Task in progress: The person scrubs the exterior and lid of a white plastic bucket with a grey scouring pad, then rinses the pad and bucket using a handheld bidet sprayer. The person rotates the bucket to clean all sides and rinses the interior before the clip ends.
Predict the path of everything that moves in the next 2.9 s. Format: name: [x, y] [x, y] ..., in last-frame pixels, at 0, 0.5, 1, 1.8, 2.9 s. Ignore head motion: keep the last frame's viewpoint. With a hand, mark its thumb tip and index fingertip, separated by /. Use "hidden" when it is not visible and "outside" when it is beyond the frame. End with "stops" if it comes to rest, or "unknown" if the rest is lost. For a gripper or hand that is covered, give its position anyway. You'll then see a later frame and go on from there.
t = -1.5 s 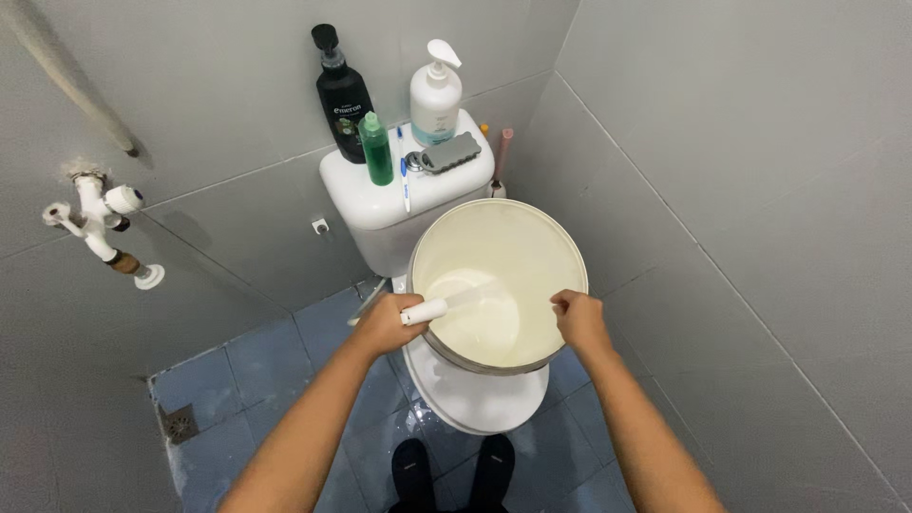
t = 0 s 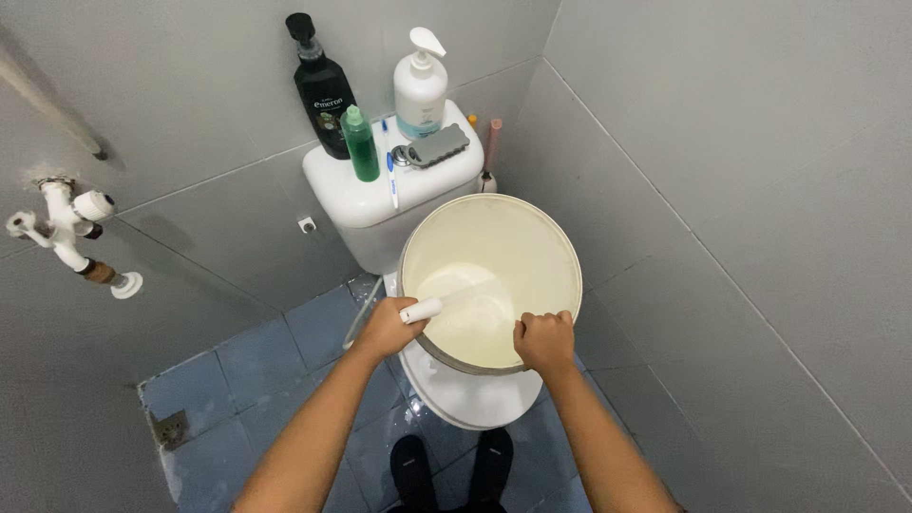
white handheld bidet sprayer: [418, 311] [426, 292] [403, 276] [419, 311] [408, 317]
left hand: [427, 321]/[425, 316] [439, 300]/[434, 300] [412, 283]/[407, 284] [430, 325]/[427, 321] [404, 326]/[410, 318]

